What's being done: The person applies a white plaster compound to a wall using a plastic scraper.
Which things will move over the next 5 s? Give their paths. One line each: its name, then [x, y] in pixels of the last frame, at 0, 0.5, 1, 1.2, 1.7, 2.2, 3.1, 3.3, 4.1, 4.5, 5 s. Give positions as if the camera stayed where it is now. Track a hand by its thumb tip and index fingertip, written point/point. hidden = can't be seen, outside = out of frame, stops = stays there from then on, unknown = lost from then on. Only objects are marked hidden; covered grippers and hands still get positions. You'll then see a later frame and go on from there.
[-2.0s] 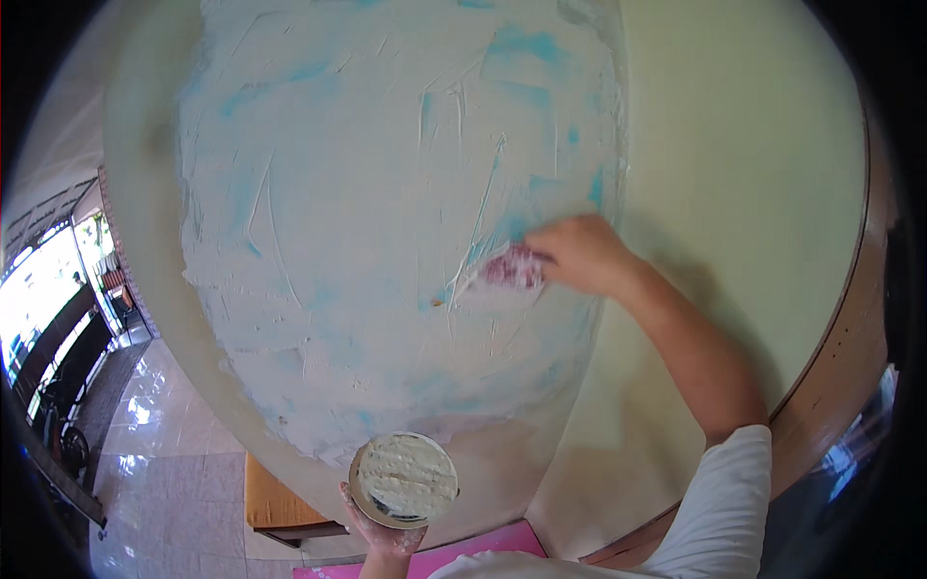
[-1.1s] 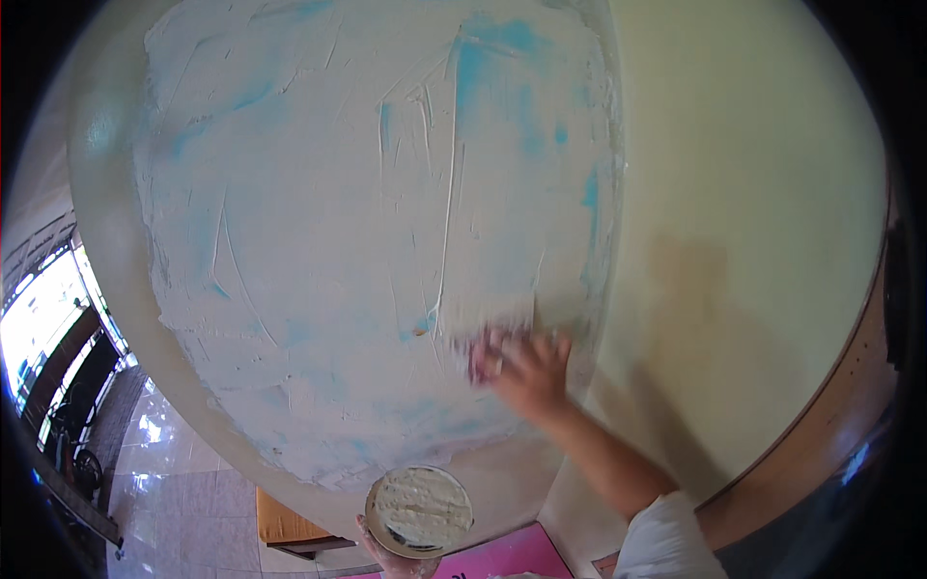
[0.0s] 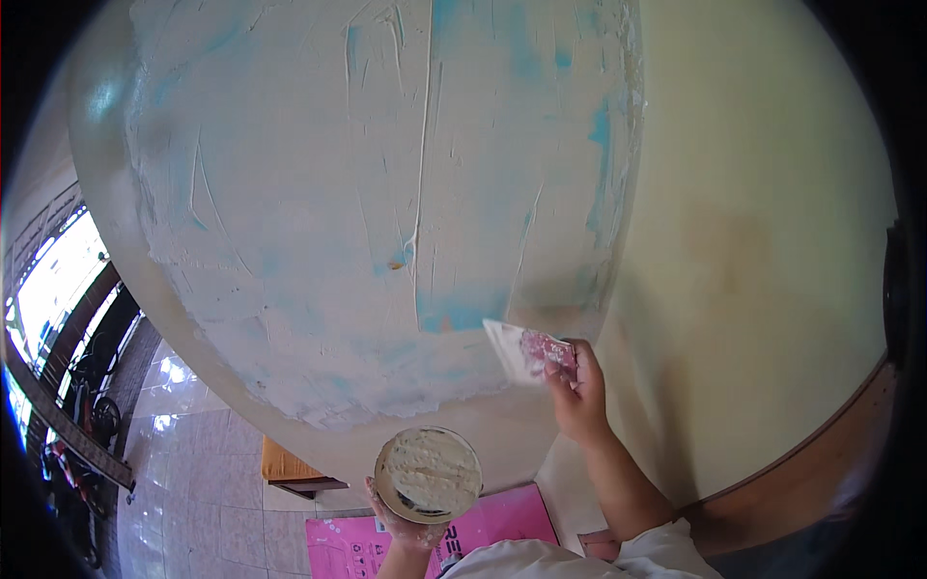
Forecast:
red plastic scraper: [529, 353] [473, 358] [566, 300] [519, 351] [522, 385] [520, 388] [542, 310] [523, 308] [553, 327] [538, 306] [582, 303]
right hand: [544, 368]/[540, 348] [471, 382]/[457, 368] [554, 347]/[548, 318] [517, 385]/[507, 360] [543, 375]/[548, 356] [538, 409]/[534, 384] [552, 319]/[550, 326] [542, 313]/[556, 316] [564, 339]/[564, 344] [549, 325]/[544, 333] [583, 328]/[572, 335]

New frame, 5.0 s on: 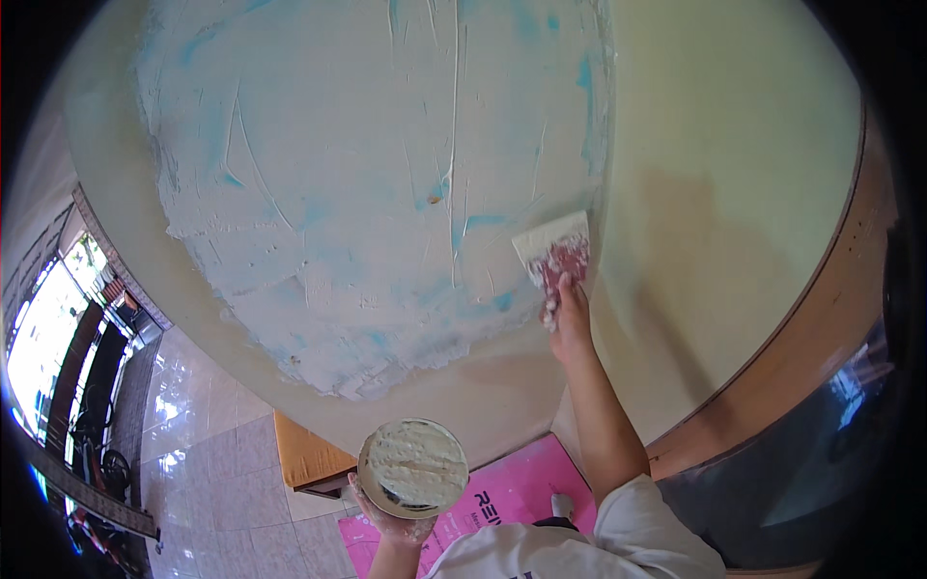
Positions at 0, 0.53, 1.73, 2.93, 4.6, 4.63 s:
red plastic scraper: [555, 250] [545, 283] [521, 363] [508, 353] [455, 457] [455, 457]
left hand: [346, 479]/[383, 443] [350, 485]/[378, 447] [353, 484]/[385, 448] [360, 493]/[385, 457] [368, 486]/[404, 447] [368, 488]/[403, 448]
right hand: [560, 277]/[550, 285] [550, 306]/[542, 313] [534, 372]/[530, 380] [507, 362]/[503, 369] [477, 470]/[463, 460] [476, 470]/[462, 460]

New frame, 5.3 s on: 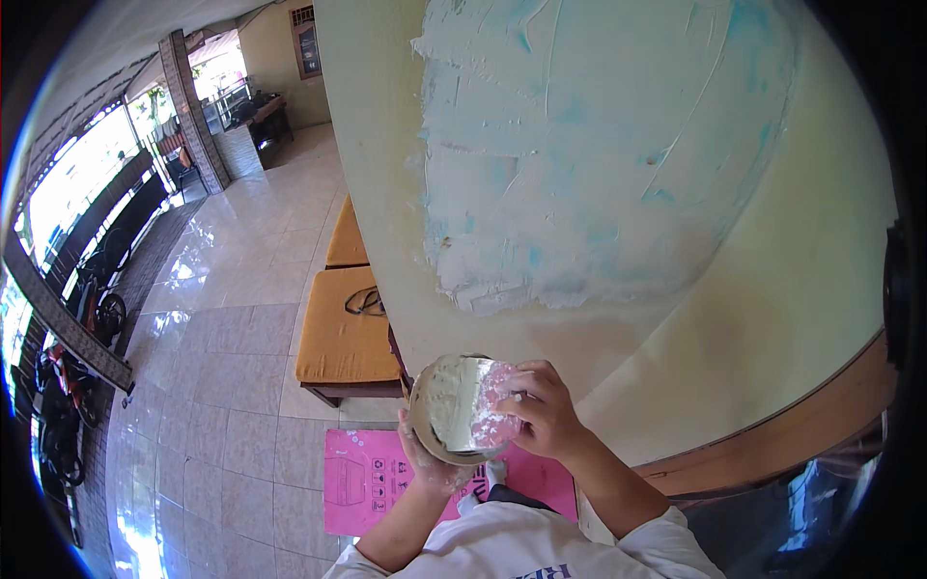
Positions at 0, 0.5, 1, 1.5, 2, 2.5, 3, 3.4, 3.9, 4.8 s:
red plastic scraper: [487, 404] [497, 396] [567, 358] [546, 390] [550, 377] [560, 363] [550, 347] [492, 358] [508, 297] [531, 276]
round tub of plaster: [455, 410] [445, 403] [475, 395] [491, 390] [528, 383] [538, 378] [498, 387] [411, 378] [400, 381] [378, 392]
left hand: [396, 409]/[446, 380] [385, 405]/[433, 371] [409, 396]/[458, 364] [432, 401]/[473, 362] [467, 401]/[503, 363] [478, 397]/[510, 360] [448, 406]/[465, 371] [352, 395]/[390, 351] [330, 382]/[376, 353] [315, 389]/[363, 363]
right hand: [502, 422]/[499, 406] [518, 412]/[510, 397] [580, 376]/[581, 359] [563, 405]/[560, 385] [568, 383]/[576, 359] [579, 366]/[594, 343] [568, 353]/[571, 344] [517, 373]/[517, 364] [516, 312]/[511, 321] [543, 297]/[533, 301]

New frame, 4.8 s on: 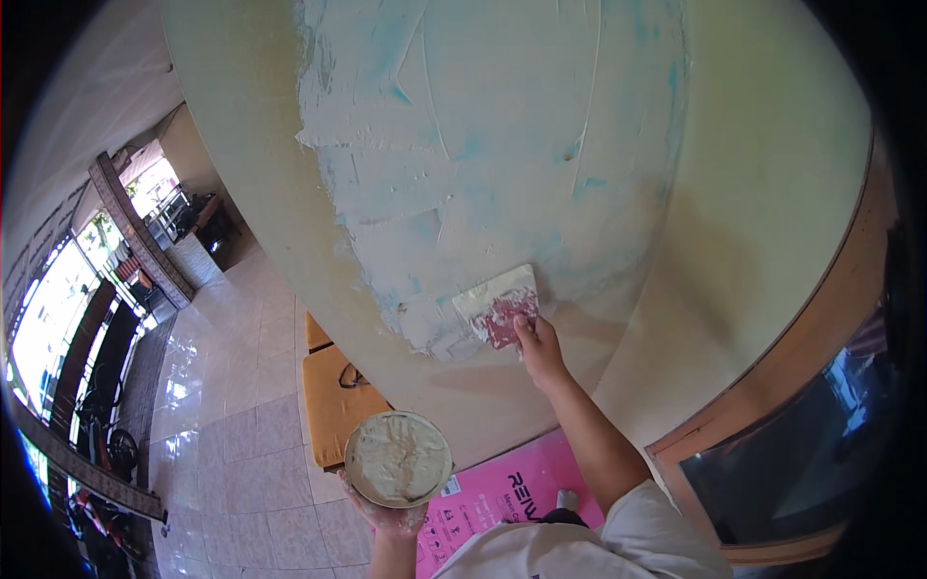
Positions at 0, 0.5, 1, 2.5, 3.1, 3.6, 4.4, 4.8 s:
red plastic scraper: [500, 305] [521, 309] [528, 361] [502, 349] [508, 327] [508, 310] [525, 360] [526, 344]
round tub of plaster: [397, 459] [413, 466] [429, 473] [427, 462] [419, 457] [432, 455] [494, 452] [525, 449]
right hand: [518, 321]/[511, 327] [540, 319]/[534, 328] [542, 365]/[543, 362] [521, 362]/[517, 333] [513, 334]/[516, 328] [518, 320]/[523, 317] [539, 358]/[537, 354] [539, 345]/[542, 344]

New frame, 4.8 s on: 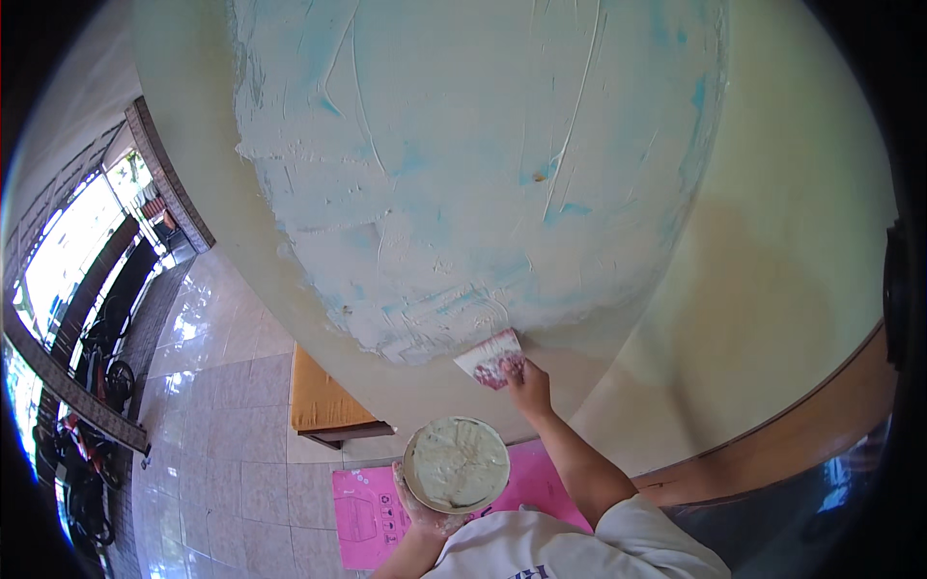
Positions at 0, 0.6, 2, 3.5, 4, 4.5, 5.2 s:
red plastic scraper: [491, 359] [505, 373] [493, 322] [470, 375] [470, 315] [520, 313] [464, 322]
round tub of plaster: [456, 465] [480, 465] [394, 456] [373, 452] [374, 447] [375, 449] [391, 446]
left hand: [391, 467]/[434, 440] [415, 479]/[454, 444] [335, 459]/[375, 430] [312, 445]/[359, 424] [315, 439]/[358, 417] [316, 441]/[360, 418] [330, 442]/[376, 420]
right hand: [503, 364]/[509, 362] [515, 374]/[520, 376] [514, 332]/[509, 334] [481, 376]/[489, 376] [486, 323]/[495, 323] [531, 324]/[535, 316] [483, 334]/[492, 324]

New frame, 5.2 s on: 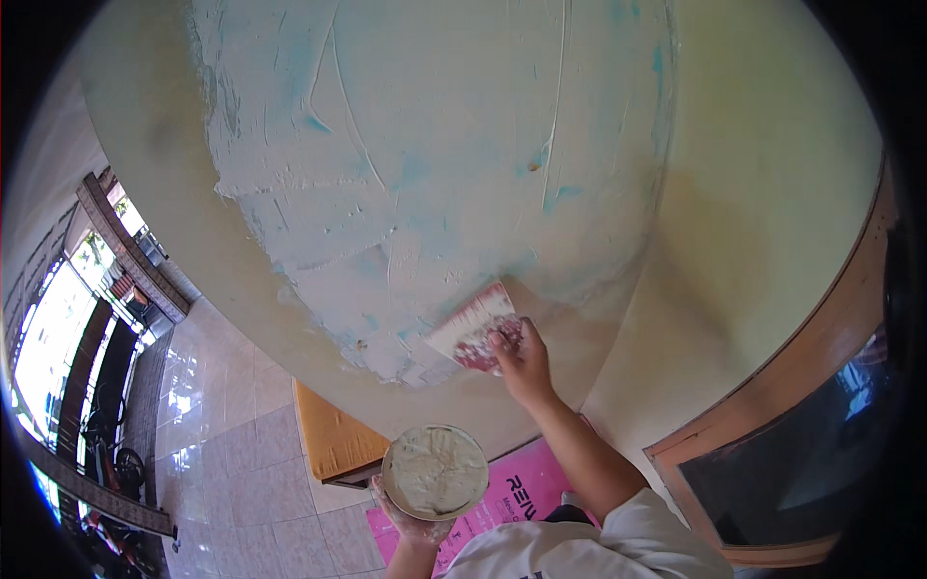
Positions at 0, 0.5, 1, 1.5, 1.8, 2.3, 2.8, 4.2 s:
red plastic scraper: [477, 329] [498, 364] [466, 365] [479, 344] [506, 352] [487, 314] [499, 355] [555, 364]
round tub of plaster: [435, 470] [415, 483] [397, 495] [414, 482] [421, 480] [421, 480] [430, 482] [483, 447]
right hand: [499, 336]/[504, 325] [505, 368]/[509, 364] [476, 367]/[484, 365] [502, 346]/[507, 339] [518, 353]/[526, 345] [499, 315]/[512, 312] [516, 357]/[521, 348] [571, 355]/[572, 352]

